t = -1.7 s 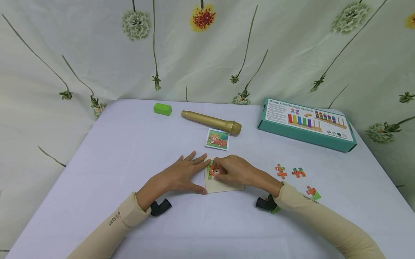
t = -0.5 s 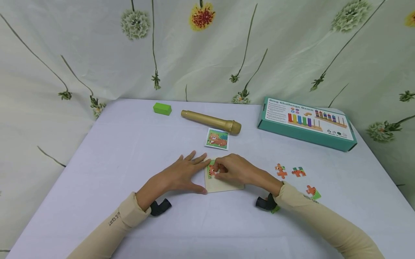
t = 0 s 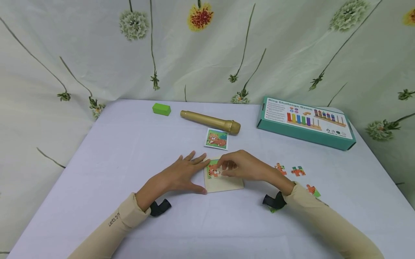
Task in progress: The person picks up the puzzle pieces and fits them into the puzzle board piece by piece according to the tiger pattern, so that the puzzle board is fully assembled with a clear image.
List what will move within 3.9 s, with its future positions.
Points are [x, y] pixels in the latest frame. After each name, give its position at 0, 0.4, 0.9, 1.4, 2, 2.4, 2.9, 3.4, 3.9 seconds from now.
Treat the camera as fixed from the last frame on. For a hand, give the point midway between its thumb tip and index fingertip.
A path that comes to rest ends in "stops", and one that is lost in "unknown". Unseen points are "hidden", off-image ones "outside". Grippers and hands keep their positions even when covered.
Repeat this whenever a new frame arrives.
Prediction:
right hand: [212, 172] [238, 166] [268, 165] [271, 169] [271, 170] [272, 170] [271, 167] [269, 166] [268, 164]

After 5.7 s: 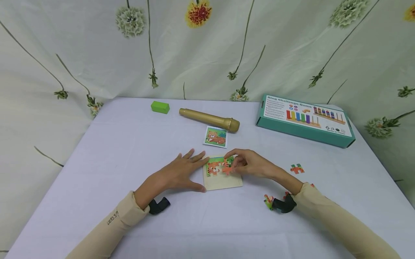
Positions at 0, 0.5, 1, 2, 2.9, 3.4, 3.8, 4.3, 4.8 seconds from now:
orange tiger body puzzle piece: [228, 167] [222, 170] stops
right hand: [220, 165] [215, 167] [214, 168] [214, 169] [216, 172] [214, 170] [214, 172] [215, 172] [221, 170]

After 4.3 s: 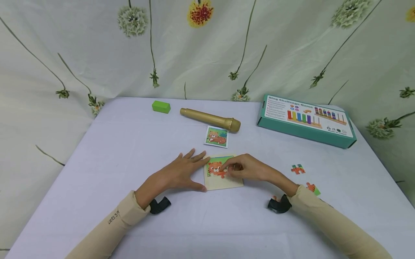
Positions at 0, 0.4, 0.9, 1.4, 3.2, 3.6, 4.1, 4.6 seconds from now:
right hand: [216, 172] [222, 170] [244, 161] [264, 156] [290, 168] stops

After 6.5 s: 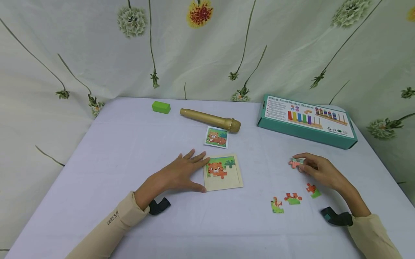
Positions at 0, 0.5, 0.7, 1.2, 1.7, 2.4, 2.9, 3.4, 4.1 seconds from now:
orange and teal puzzle piece: [296, 163] [296, 163] [295, 163] [291, 163] [287, 162] [279, 161] [277, 161] [272, 160] [263, 160]
right hand: [288, 162] [288, 161] [286, 162] [283, 162] [280, 160] [272, 160] [269, 160] [264, 159] [255, 159]

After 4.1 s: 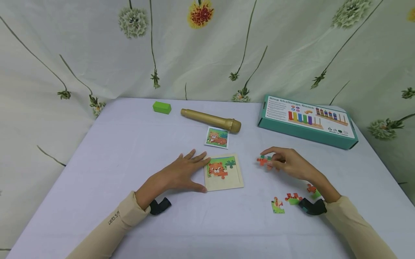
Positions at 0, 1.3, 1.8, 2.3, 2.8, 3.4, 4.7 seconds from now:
orange and teal puzzle piece: [263, 160] [247, 165] [237, 169] [232, 170] stops
right hand: [256, 159] [239, 163] [229, 167] [224, 168] [221, 169] [222, 169] [225, 168]

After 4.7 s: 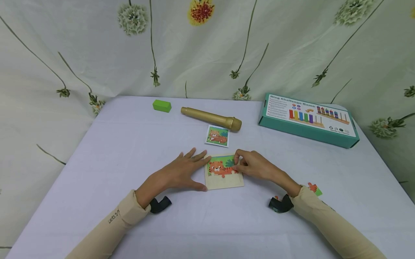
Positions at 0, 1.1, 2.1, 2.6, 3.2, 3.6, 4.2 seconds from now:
green corner puzzle piece with tiger paw: [278, 206] [278, 206] [278, 206] [278, 206] [278, 206] [279, 203] [275, 194]
right hand: [226, 167] [226, 167] [250, 174] [262, 188] [265, 198] [265, 202] [264, 195]

